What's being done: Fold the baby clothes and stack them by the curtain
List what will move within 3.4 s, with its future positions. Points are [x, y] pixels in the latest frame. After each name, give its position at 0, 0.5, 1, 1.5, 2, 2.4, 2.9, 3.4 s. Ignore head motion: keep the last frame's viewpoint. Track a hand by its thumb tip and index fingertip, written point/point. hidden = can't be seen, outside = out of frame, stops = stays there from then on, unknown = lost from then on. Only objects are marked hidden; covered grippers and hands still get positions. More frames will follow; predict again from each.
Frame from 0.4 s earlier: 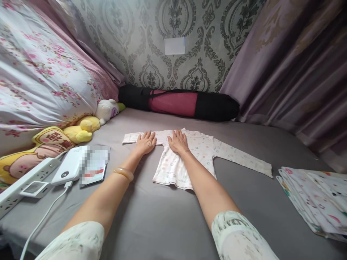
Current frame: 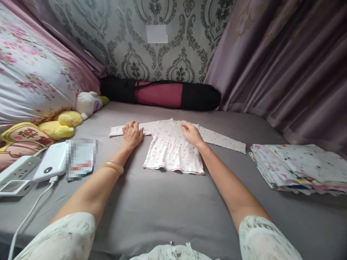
left hand: [142, 129]/[139, 124] [148, 155]/[141, 159] [152, 159]/[145, 162] [146, 157]/[145, 156] [165, 144]/[169, 144] [168, 145]/[168, 138] [168, 147]/[171, 140] [195, 153]/[194, 152]
right hand: [183, 128]/[180, 125] [202, 161]/[205, 166] [202, 163]/[204, 166] [205, 165]/[202, 163] [183, 146]/[180, 141] [175, 144]/[177, 136] [176, 169]/[172, 155] [201, 149]/[197, 154]

